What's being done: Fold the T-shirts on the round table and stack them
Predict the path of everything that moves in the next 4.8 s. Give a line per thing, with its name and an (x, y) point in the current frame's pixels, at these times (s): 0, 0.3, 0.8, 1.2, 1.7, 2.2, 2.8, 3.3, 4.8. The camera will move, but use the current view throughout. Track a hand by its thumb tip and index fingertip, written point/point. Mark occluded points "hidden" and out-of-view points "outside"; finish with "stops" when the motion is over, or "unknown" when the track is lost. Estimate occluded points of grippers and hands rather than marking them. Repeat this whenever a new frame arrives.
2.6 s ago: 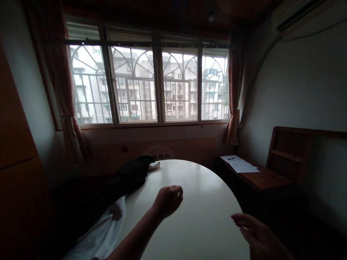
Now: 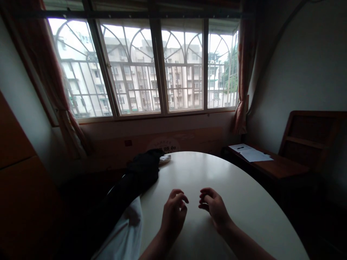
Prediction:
left hand: (181, 207)/(188, 205) (180, 209)/(188, 205) (181, 207)/(188, 206) (180, 207)/(187, 206) (180, 211)/(188, 208) (179, 208)/(187, 208) (179, 210)/(188, 208) (179, 211)/(190, 208) (179, 159)/(178, 159)
right hand: (203, 198)/(201, 192) (203, 197)/(202, 189) (202, 199)/(201, 189) (206, 196)/(203, 190) (203, 199)/(202, 190) (206, 197)/(203, 191) (207, 195)/(204, 190) (208, 194)/(205, 189) (208, 182)/(201, 184)

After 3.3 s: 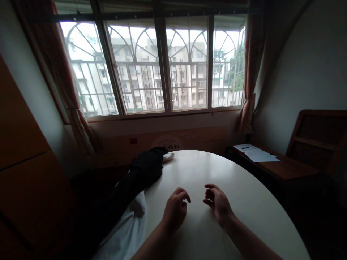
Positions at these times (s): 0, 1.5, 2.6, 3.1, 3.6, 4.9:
black T-shirt with pink lettering: (133, 182) (136, 176) (160, 184) (183, 208) (217, 245) (202, 221)
left hand: (181, 205)/(191, 203) (181, 156)/(181, 156) (131, 156)/(133, 157) unknown
right hand: (209, 191)/(206, 186) (209, 179)/(202, 181) (201, 186)/(196, 182) unknown

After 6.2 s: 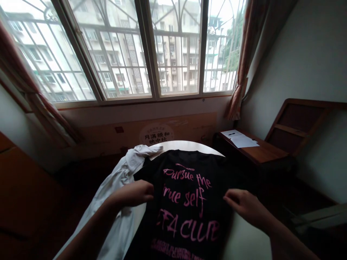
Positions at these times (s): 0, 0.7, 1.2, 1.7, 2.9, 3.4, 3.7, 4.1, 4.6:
black T-shirt with pink lettering: (185, 208) (184, 218) (170, 236) (172, 229) outside outside (183, 259) (180, 257) (181, 226)
right hand: (224, 199)/(226, 205) outside/(214, 255) (203, 233)/(197, 225) (233, 189)/(223, 178) outside unknown

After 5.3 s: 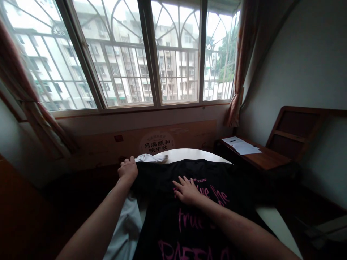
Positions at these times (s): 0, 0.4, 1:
left hand: (132, 164)/(133, 160) (180, 171)/(177, 165) (195, 175)/(187, 166)
right hand: (174, 191)/(174, 181) (225, 163)/(224, 155) (257, 177)/(254, 180)

